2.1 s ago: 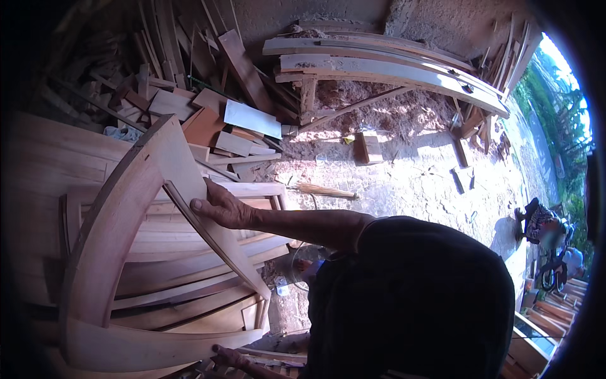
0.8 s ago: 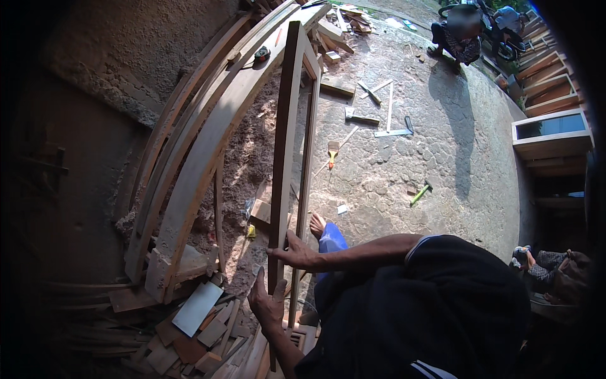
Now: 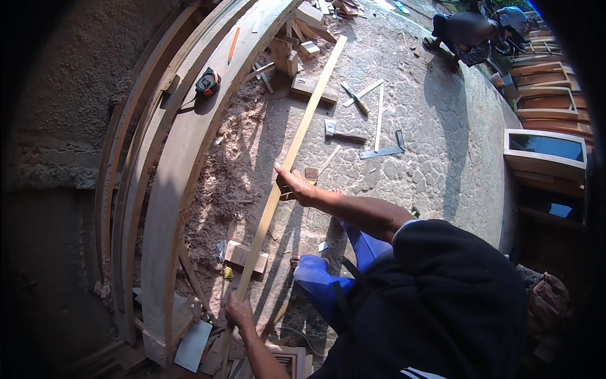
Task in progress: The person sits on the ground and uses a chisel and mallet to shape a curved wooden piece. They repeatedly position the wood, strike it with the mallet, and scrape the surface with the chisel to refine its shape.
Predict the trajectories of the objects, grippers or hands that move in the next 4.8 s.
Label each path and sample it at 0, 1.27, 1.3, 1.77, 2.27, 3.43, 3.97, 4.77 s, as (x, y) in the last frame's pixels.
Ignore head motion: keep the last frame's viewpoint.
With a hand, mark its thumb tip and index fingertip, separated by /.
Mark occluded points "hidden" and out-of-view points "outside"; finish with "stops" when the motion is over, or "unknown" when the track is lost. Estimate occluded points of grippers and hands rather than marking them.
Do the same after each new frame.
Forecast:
long rectangular wooden frame: (282, 180) (245, 192) (244, 192) (237, 193) (233, 189) (231, 187) (229, 188) (241, 176)
paintbrush with yellow and red handle: (311, 177) (311, 177) (311, 177) (308, 179) (276, 231) (244, 245) (249, 254) (255, 220)
left hand: (249, 293)/(238, 295) (222, 251)/(219, 262) (220, 252)/(218, 264) (211, 251)/(209, 259) (205, 246)/(200, 252) (201, 253)/(195, 259) (200, 253)/(195, 259) (206, 263)/(203, 266)
right hand: (275, 168)/(281, 184) (314, 196)/(307, 200) (313, 195)/(308, 199) (316, 180)/(303, 184) (280, 227)/(275, 226) (238, 247)/(237, 246) (246, 254)/(245, 252) (252, 216)/(251, 213)

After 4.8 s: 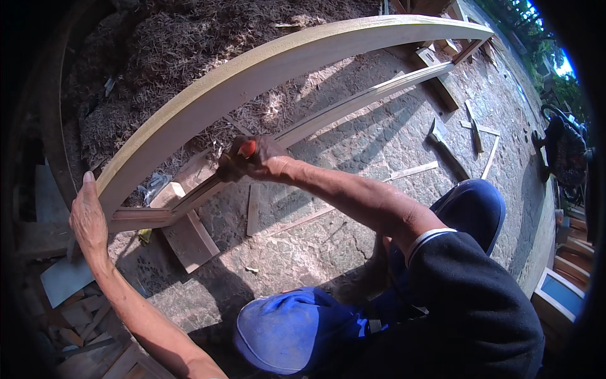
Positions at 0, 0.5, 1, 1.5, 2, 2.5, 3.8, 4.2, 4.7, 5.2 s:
long rectangular wooden frame: (279, 71) (260, 73) (245, 89) (237, 94) (224, 99) (231, 91) (235, 85) (230, 85) (233, 86) (220, 91)
paintbrush with yellow and red handle: (237, 161) (353, 222) (295, 245) stops
small flat wooden sanding strip: (255, 209) (255, 209) (230, 223) (140, 193) (131, 201) (158, 201) (172, 201) (173, 203) (170, 204) (167, 204)
left hand: (85, 170)/(91, 178) (101, 154)/(99, 172) (96, 160)/(99, 180) (96, 158)/(97, 179) (98, 157)/(98, 171) (101, 155)/(101, 169) (103, 153)/(106, 167) (102, 148)/(105, 156) (100, 147)/(102, 158) (105, 148)/(105, 166)
right hand: (239, 158)/(242, 153) (354, 220)/(346, 211) (238, 216)/(231, 214) (142, 207)/(142, 201) (142, 207)/(139, 201) (170, 204)/(163, 201) (184, 191)/(172, 191) (190, 192)/(172, 198) (181, 192)/(181, 190) (187, 194)/(172, 198)

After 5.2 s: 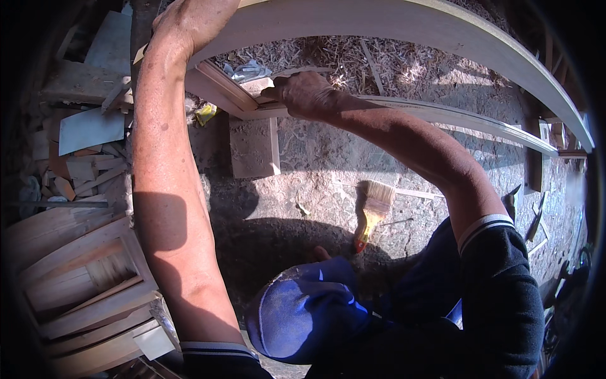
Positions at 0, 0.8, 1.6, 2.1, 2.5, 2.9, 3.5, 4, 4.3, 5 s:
long rectangular wooden frame: (407, 27) (427, 35) (535, 107) (528, 108) (521, 107) (528, 108) (534, 115) (532, 111) (528, 107) (523, 96)
small flat wooden sanding strip: (270, 95) hidden (526, 175) (564, 163) (560, 154) (516, 120) (540, 137) (465, 105) (463, 109) (554, 143)
left hand: outside/(215, 17) (219, 1)/(205, 17) (447, 75)/(411, 26) (461, 90)/(461, 41) (472, 105)/(461, 51) (462, 94)/(454, 37) (486, 103)/(490, 70) (486, 107)/(492, 70) (481, 103)/(488, 66) (476, 85)/(473, 53)
right hand: (285, 98)/(264, 93) (522, 135)/(517, 130) (522, 180)/(521, 168) (562, 152)/(557, 155) (554, 145)/(553, 152) (512, 122)/(509, 128) (526, 121)/(516, 128) (442, 97)/(431, 106) (440, 100)/(425, 109) (536, 127)/(532, 132)

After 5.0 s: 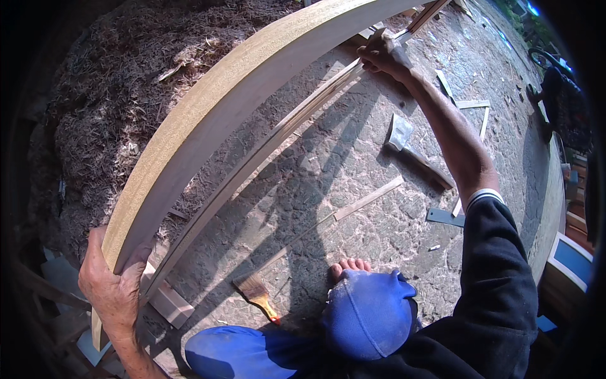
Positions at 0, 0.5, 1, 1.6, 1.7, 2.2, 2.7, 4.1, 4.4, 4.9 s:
long rectangular wooden frame: (237, 90) (293, 48) (194, 89) (136, 205) (132, 204) (103, 236) (96, 275) (140, 175) (184, 105) (284, 29)
paintbrush with yellow and red handle: (258, 297) (258, 297) (258, 297) (263, 286) (260, 285) (139, 282) (142, 260) (168, 254) (315, 85) (379, 53)
small flat wooden sanding strip: (377, 36) (330, 193) (351, 224) (341, 224) stops
left hand: (137, 251)/(113, 239) (140, 269)/(111, 242) (125, 236)/(106, 219) (110, 291)/(96, 280) (102, 306)/(90, 297) (85, 306)/(91, 294) (89, 301)/(93, 294) (81, 298)/(85, 291) (85, 303)/(87, 303) (133, 219)/(108, 202)
right hand: (338, 51)/(344, 58) (323, 200)/(322, 186) (355, 231)/(354, 226) (281, 295)/(271, 296) (279, 293)/(269, 293) (134, 288)/(142, 282) (151, 283)/(157, 272) (174, 265)/(166, 252) (314, 94)/(313, 89) (371, 56)/(365, 51)

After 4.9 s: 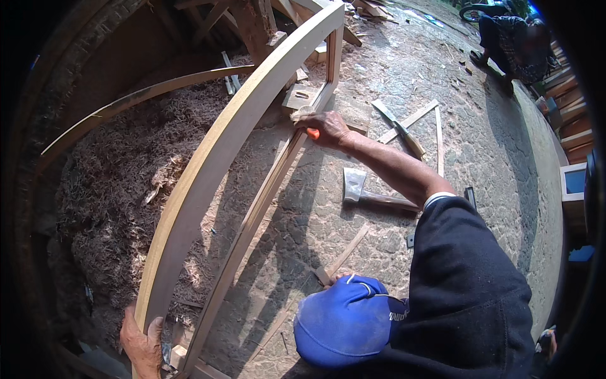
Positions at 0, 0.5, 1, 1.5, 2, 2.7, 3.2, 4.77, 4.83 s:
long rectangular wooden frame: (218, 147) (222, 143) (220, 140) (221, 146) (225, 128) (195, 170) (156, 290) (174, 282) (173, 284)
paintbrush with yellow and red handle: (306, 124) (330, 63) (329, 75) (338, 88) (321, 95) (300, 150) (310, 297) (301, 285) (301, 285)
left hand: (159, 317)/(138, 307) (162, 303)/(141, 300) (165, 302)/(145, 301) (168, 306)/(146, 303) (162, 302)/(141, 299) (158, 288)/(139, 280) (172, 270)/(140, 267) (216, 285)/(225, 269) (218, 285)/(227, 270)
right hand: (300, 129)/(295, 126) (317, 70)/(319, 73) (319, 78)/(324, 78) (333, 90)/(337, 91) (312, 103)/(320, 95) (302, 165)/(303, 161) (304, 280)/(317, 276) (200, 233)/(166, 207) (193, 237)/(163, 205)

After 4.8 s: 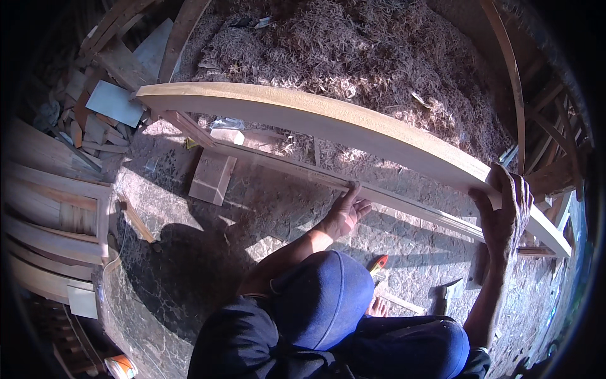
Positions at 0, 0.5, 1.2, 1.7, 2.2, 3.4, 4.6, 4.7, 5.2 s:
long rectangular wooden frame: (365, 137) (452, 171) hidden (521, 191) (473, 187) (504, 198) (504, 194) (504, 193) (505, 187)
hatchet with wooden handle: (448, 295) (448, 295) (448, 295) (448, 295) (448, 295) (490, 272) (497, 250) (493, 246) (490, 242)
left hand: (355, 183)/(363, 186) (337, 179)/(347, 176) unknown

